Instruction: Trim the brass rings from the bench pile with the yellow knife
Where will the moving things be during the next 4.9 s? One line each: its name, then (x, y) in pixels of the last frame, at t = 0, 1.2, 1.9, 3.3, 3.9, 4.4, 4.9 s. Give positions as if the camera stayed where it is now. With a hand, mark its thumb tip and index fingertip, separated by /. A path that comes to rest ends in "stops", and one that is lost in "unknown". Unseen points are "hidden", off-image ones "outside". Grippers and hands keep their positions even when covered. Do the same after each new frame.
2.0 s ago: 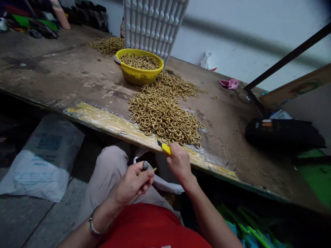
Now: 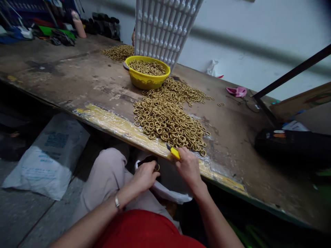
yellow utility knife: (175, 152) (171, 154) (172, 152) (170, 165) (171, 173) (160, 184) (161, 158)
white open sack: (167, 193) (151, 183) (160, 188) (158, 181) stops
brass ring: hidden hidden hidden (154, 166) (154, 179) (152, 175) (148, 175)
left hand: (159, 174)/(157, 174) (132, 156)/(132, 152) (141, 187)/(143, 187) (155, 169)/(152, 171) (157, 186)/(156, 186) (152, 181)/(152, 189) (147, 181)/(144, 190)
right hand: (181, 158)/(175, 153) (179, 160)/(173, 153) (177, 157)/(174, 153) (159, 166)/(158, 171) (156, 175)/(152, 177) (165, 186)/(157, 183) (170, 164)/(165, 162)

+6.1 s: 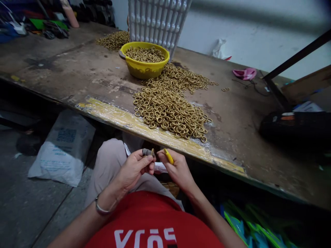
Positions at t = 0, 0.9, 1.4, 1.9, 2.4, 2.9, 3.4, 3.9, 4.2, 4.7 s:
yellow utility knife: (169, 156) (169, 147) (151, 132) (161, 124) (158, 136) (159, 143) (156, 154) (156, 155) (178, 136) (167, 144)
brass ring: (153, 153) (153, 163) hidden hidden hidden hidden hidden hidden hidden hidden
brass ring: hidden hidden hidden hidden (146, 143) (146, 148) (146, 148) (146, 148) (149, 153) hidden
left hand: (155, 157)/(155, 160) (152, 166)/(149, 172) (142, 151)/(142, 153) (143, 142)/(142, 146) (147, 147)/(146, 145) (147, 151)/(147, 151) (148, 154)/(145, 156) (148, 154)/(146, 155) (149, 159)/(147, 159) (146, 157)/(142, 157)
right hand: (160, 155)/(158, 160) (176, 154)/(172, 153) (159, 135)/(154, 131) (157, 125)/(157, 128) (145, 139)/(150, 143) (147, 146)/(144, 148) (163, 156)/(154, 150) (164, 156)/(157, 151) (175, 140)/(173, 143) (152, 150)/(150, 152)

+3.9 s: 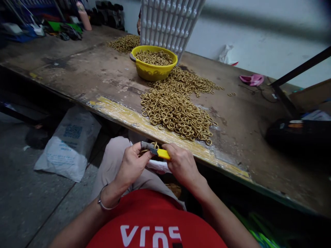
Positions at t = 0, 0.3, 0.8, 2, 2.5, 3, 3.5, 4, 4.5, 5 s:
yellow utility knife: (162, 154) (185, 137) (175, 143) (163, 161) (162, 158) (164, 136) (163, 141) (163, 155) (161, 159) (168, 127)
brass ring: hidden hidden hidden hidden hidden hidden (152, 144) (153, 154) (154, 152) hidden
small bunch of brass rings: hidden (144, 157) (142, 155) (145, 158) (143, 155) (148, 159) (140, 154) (142, 165) (141, 159) (142, 161)
left hand: (157, 151)/(154, 152) (157, 156)/(155, 156) (154, 154)/(150, 154) (159, 156)/(155, 159) (158, 154)/(153, 157) (154, 152)/(149, 156) (146, 141)/(146, 145) (154, 155)/(152, 157) (156, 161)/(153, 162) (150, 149)/(148, 154)
right hand: (170, 155)/(163, 150) (181, 140)/(179, 143) (161, 147)/(158, 150) (167, 162)/(158, 154) (167, 159)/(160, 155) (171, 140)/(166, 136) (156, 141)/(159, 147) (163, 156)/(158, 154) (169, 157)/(165, 154) (176, 132)/(172, 131)

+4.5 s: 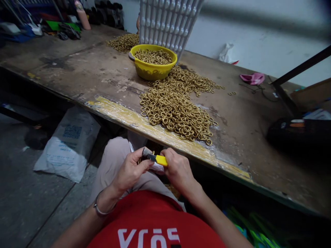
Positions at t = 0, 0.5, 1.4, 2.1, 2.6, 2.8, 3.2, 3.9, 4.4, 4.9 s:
yellow utility knife: (160, 160) (167, 128) (172, 146) (163, 162) (168, 131) (162, 126) (162, 125) (157, 140) (166, 144) (162, 157)
small bunch of brass rings: (140, 161) (140, 162) (148, 166) (144, 159) (145, 164) (144, 161) (143, 162) (141, 159) (140, 166) (139, 156)
left hand: (154, 163)/(151, 164) (149, 150)/(147, 155) (159, 156)/(157, 160) (157, 156)/(156, 156) (157, 152)/(154, 157) (152, 150)/(152, 153) (155, 150)/(151, 155) (150, 147)/(149, 147) (152, 153)/(152, 157) (153, 156)/(149, 161)
right hand: (168, 158)/(164, 155) (176, 133)/(172, 131) (159, 151)/(162, 157) (169, 162)/(162, 159) (174, 135)/(168, 130) (170, 129)/(167, 128) (169, 128)/(167, 128) (160, 141)/(159, 144) (153, 149)/(155, 154) (167, 160)/(160, 159)

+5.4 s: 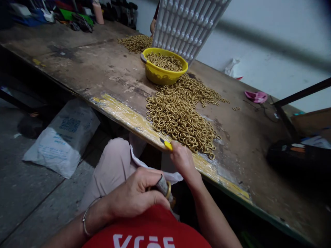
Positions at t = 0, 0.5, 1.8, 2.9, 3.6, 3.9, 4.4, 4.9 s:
yellow utility knife: (168, 145) (164, 140) (164, 171) (160, 133) (160, 124) (188, 125) (185, 145) (188, 151)
white open sack: (158, 172) (158, 172) (158, 172) (164, 179) (160, 183) (160, 182) (165, 187) (165, 187)
brass ring: hidden hidden hidden hidden hidden hidden (174, 143) (170, 149)
left hand: (165, 190)/(159, 193) (146, 150)/(146, 151) (156, 167)/(152, 169) (159, 171)/(152, 169) (151, 172)/(149, 174) (152, 172)/(153, 171) (176, 150)/(172, 141) (171, 151)/(167, 150)
right hand: (174, 151)/(169, 149) (163, 144)/(164, 147) (167, 172)/(161, 168) (166, 138)/(161, 133) (164, 127)/(163, 129) (177, 126)/(179, 132) (175, 146)/(177, 151) (177, 151)/(174, 156)

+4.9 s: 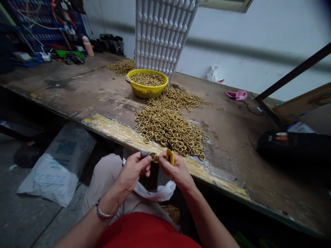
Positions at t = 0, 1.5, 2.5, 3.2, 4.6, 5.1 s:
yellow utility knife: (170, 156) (157, 176) (163, 169) (159, 180) (145, 144) (149, 158)
brass ring: (154, 157) (146, 167) (143, 171) (146, 179) hidden hidden
left hand: (154, 158)/(152, 158) (147, 175)/(147, 174) (141, 176)/(139, 171) (145, 180)/(146, 184) (134, 165)/(134, 171) (140, 174)/(143, 174)
right hand: (160, 157)/(160, 163) (160, 178)/(152, 174) (149, 172)/(148, 177) (153, 180)/(147, 178) (149, 148)/(149, 148) (141, 164)/(147, 168)

